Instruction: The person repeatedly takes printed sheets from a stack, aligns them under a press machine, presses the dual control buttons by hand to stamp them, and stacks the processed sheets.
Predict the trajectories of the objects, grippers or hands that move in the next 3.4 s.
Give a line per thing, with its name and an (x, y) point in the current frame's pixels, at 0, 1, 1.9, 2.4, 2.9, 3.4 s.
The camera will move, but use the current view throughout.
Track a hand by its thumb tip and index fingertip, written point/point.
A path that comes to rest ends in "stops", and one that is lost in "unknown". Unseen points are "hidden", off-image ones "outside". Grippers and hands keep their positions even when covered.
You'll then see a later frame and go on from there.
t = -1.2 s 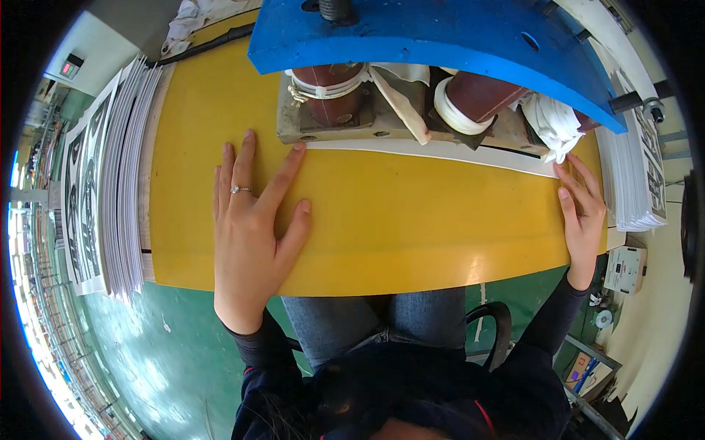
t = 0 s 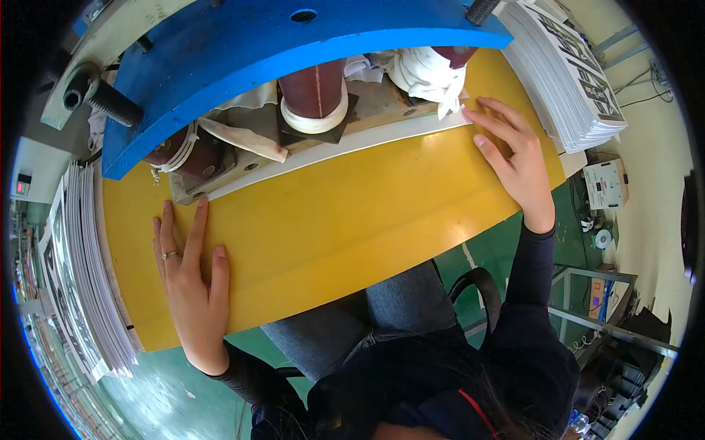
right hand: (478, 137)/(471, 114) (480, 138)/(470, 113) (482, 136)/(471, 113) (482, 135)/(470, 113) (481, 137)/(471, 114) (475, 139)/(482, 95)

